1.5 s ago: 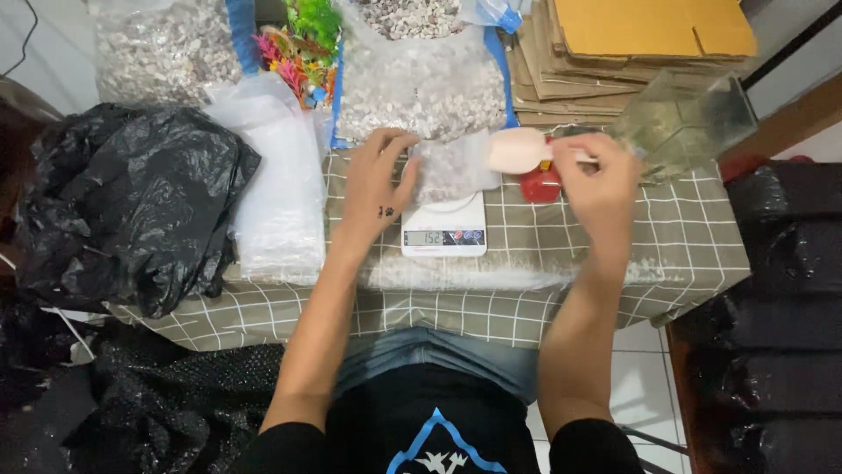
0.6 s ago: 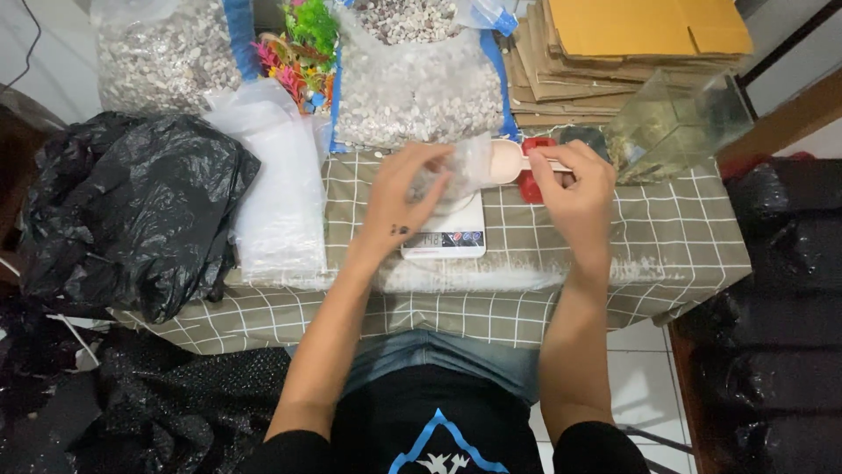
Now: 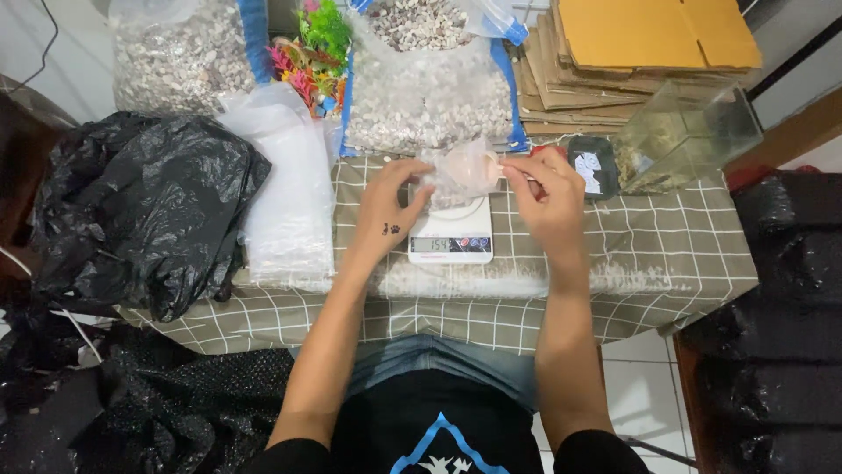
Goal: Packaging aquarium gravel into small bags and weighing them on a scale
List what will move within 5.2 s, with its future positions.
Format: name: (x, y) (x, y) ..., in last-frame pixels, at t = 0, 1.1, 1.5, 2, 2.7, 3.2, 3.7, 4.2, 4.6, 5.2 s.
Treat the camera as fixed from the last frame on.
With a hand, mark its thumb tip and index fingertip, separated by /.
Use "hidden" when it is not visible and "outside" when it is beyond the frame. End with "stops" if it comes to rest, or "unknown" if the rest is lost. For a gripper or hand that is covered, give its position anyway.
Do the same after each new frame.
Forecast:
pale pink plastic scoop: (483, 167) (506, 176) (536, 166) (550, 152) (501, 44) (513, 95) (557, 116) (572, 141) (580, 138) (571, 145)
small clear plastic bag of gravel: (455, 178) (462, 178) (456, 176) (458, 176) (458, 176) (481, 174) (460, 161) (472, 180) stops
left hand: (431, 186)/(431, 168) (436, 182)/(442, 171) (408, 163)/(416, 156) (408, 162)/(414, 155) (422, 163)/(431, 154) (499, 203)/(506, 160) (466, 133)/(459, 130) (419, 162)/(412, 140) (401, 159)/(401, 145) (469, 140)/(477, 132)
right hand: (507, 169)/(503, 165) (530, 171)/(522, 170) (564, 168)/(558, 166) (591, 154)/(591, 155) (540, 44)/(538, 47) (554, 98)/(550, 103) (600, 123)/(598, 126) (615, 149)/(613, 153) (631, 144)/(626, 150) (618, 148)/(613, 153)

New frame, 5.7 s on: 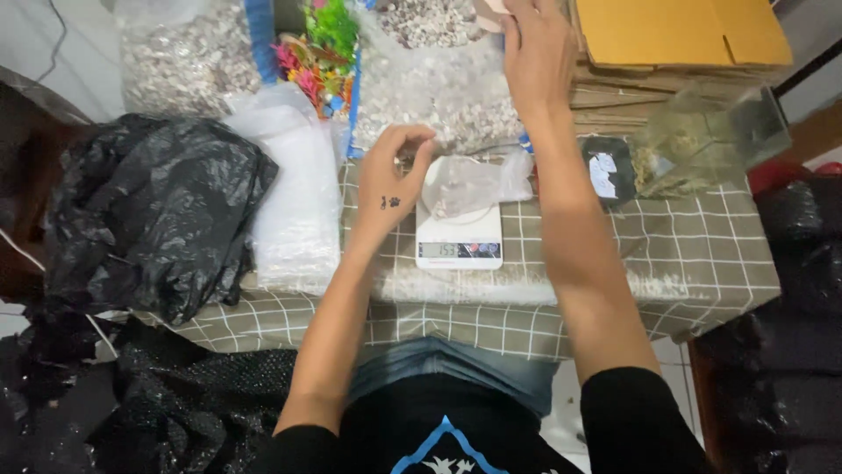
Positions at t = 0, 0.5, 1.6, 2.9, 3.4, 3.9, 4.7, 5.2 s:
pale pink plastic scoop: (491, 13) (591, 140) (479, 173) (547, 165) (585, 159) (563, 152) (577, 162) (520, 174)
small clear plastic bag of gravel: (476, 186) (509, 171) (466, 180) (464, 184) (465, 185) (465, 184) (466, 181) (487, 172)
left hand: (427, 141)/(434, 138) (532, 164)/(501, 156) (457, 157)/(462, 139) (417, 179)/(423, 171) (413, 180)/(423, 174) (416, 177)/(423, 167) (416, 171)/(425, 165) (494, 168)/(489, 169)
right hand: (508, 15)/(501, 3) (641, 145)/(630, 143) (505, 171)/(503, 177) (588, 157)/(577, 158) (645, 159)/(627, 165) (620, 156)/(601, 161) (636, 168)/(621, 172) (558, 170)/(550, 172)

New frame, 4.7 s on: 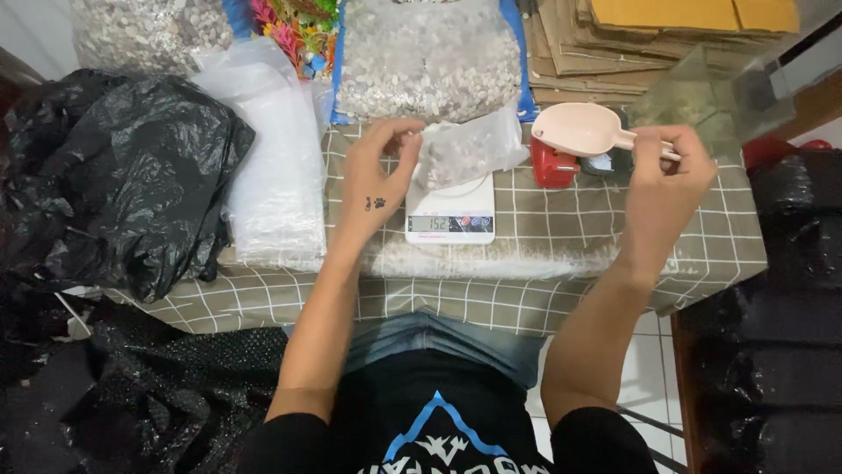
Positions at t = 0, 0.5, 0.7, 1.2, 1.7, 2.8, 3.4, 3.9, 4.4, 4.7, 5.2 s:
pale pink plastic scoop: (585, 130) (521, 139) (508, 140) (478, 145) (536, 136) (560, 135) (567, 128) (573, 88) (533, 32) outside (441, 20)
small clear plastic bag of gravel: (470, 149) (490, 140) (493, 143) (461, 150) stops
left hand: (416, 137)/(426, 131) (499, 135)/(492, 137) (499, 130)/(500, 127) (453, 180)/(443, 142) (425, 153)/(425, 134) (415, 138)/(420, 126) (416, 137)/(421, 128) (421, 115)/(428, 105) (438, 52)/(445, 40) (415, 19)/(415, 16) outside
right hand: (648, 137)/(632, 141) (566, 138)/(557, 141) (546, 131)/(543, 141) (517, 136)/(512, 140) (582, 131)/(569, 134) (612, 133)/(600, 138) (626, 125)/(616, 132) (642, 85)/(633, 89) (592, 20)/(588, 21) outside outside

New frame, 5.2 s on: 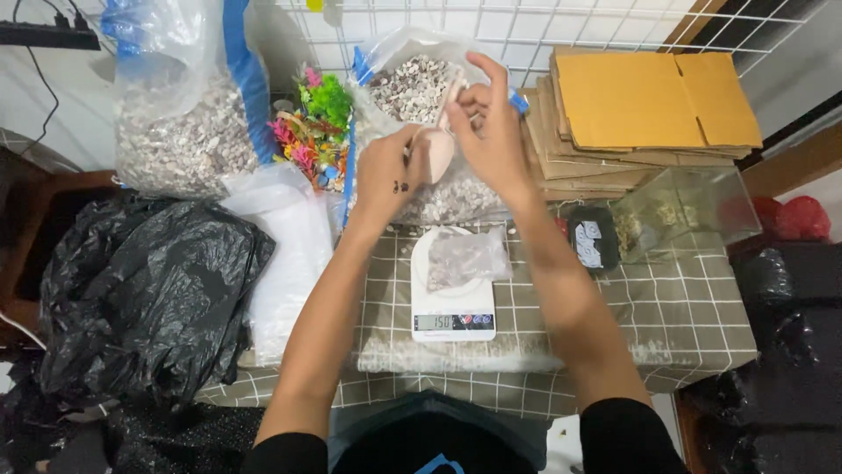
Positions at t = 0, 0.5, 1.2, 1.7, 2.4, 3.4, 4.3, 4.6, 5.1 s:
pale pink plastic scoop: (438, 142) (409, 58) (406, 49) stops
small clear plastic bag of gravel: (466, 259) (466, 259) (466, 259) (466, 259) (425, 212) (445, 196) (449, 238) (445, 231) (453, 229)
left hand: (428, 134)/(436, 136) (397, 59)/(404, 49) (395, 81)/(383, 50) (456, 199)/(463, 190) (413, 220)/(421, 222) (451, 224)/(438, 199) (430, 237)/(445, 223) (435, 228)/(441, 224) (447, 227)/(444, 234)
right hand: (450, 108)/(468, 57) (416, 86)/(418, 42) (425, 88)/(423, 61) (464, 162)/(459, 152) (485, 212)/(466, 190) (465, 203)/(478, 202) (455, 226)/(444, 199) (454, 222)/(449, 187) (465, 197)/(462, 196)

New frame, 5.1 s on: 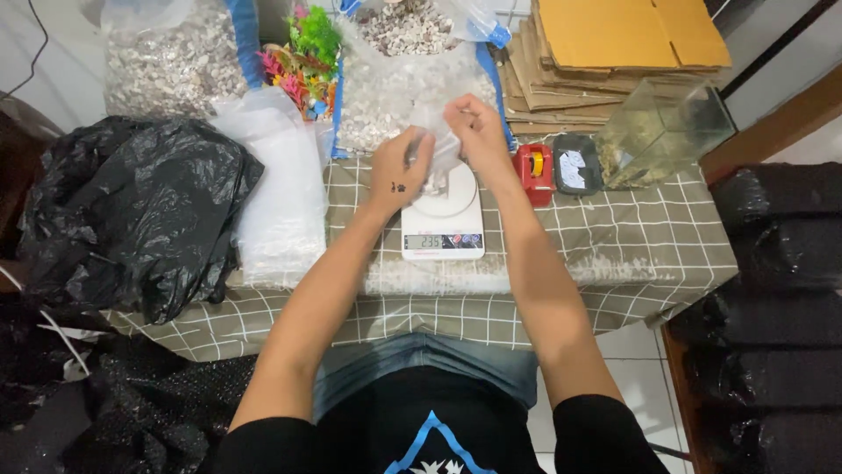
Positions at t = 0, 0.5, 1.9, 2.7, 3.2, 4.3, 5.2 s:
small clear plastic bag of gravel: (438, 147) (434, 148) (424, 148) (435, 149) (433, 148) (423, 138) (429, 150)
left hand: (431, 136)/(429, 147) (422, 132)/(428, 127) (408, 119)/(409, 118) (396, 130)/(392, 128) (409, 121)/(415, 107) (373, 116)/(395, 108) (410, 119)/(415, 103)
right hand: (448, 108)/(445, 109) (452, 108)/(448, 113) (428, 126)/(447, 73) (440, 108)/(442, 105) (430, 121)/(439, 124) (438, 126)/(431, 101) (440, 122)/(437, 106)

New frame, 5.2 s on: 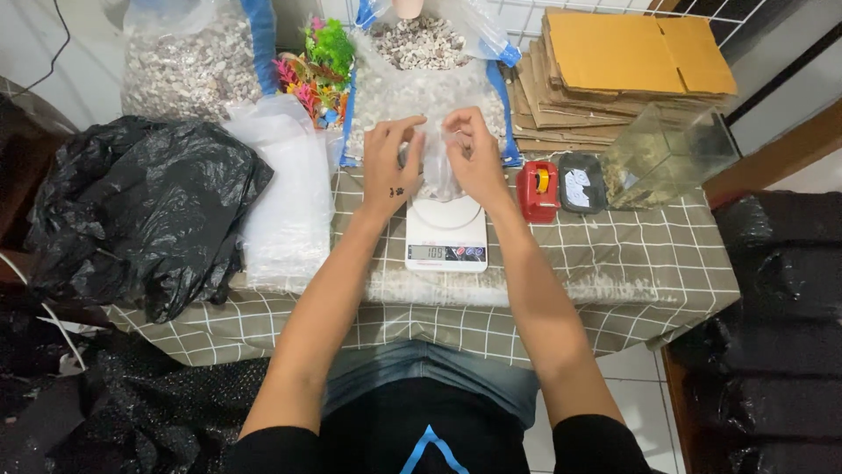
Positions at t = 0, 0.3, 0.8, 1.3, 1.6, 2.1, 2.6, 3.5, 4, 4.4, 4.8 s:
small clear plastic bag of gravel: (437, 163) (437, 165) (449, 150) (444, 164) (441, 162) (445, 164) (443, 182) (441, 170) (431, 157) (442, 174) (435, 203)
left hand: (420, 132)/(425, 117) (417, 134)/(429, 120) (448, 155)/(426, 106) (429, 135)/(436, 123) (432, 142)/(436, 151) (430, 140)/(436, 144) (436, 145)/(442, 145) (429, 143)/(426, 157) (407, 122)/(412, 132) (415, 142)/(422, 149) (416, 139)/(421, 132)
right hand: (450, 136)/(447, 121) (430, 141)/(430, 133) (465, 137)/(471, 94) (477, 118)/(492, 119) (480, 119)/(496, 122) (503, 100)/(498, 122) (459, 147)/(446, 136) (463, 127)/(465, 139) (475, 114)/(471, 99) (485, 117)/(475, 127) (458, 136)/(456, 136)

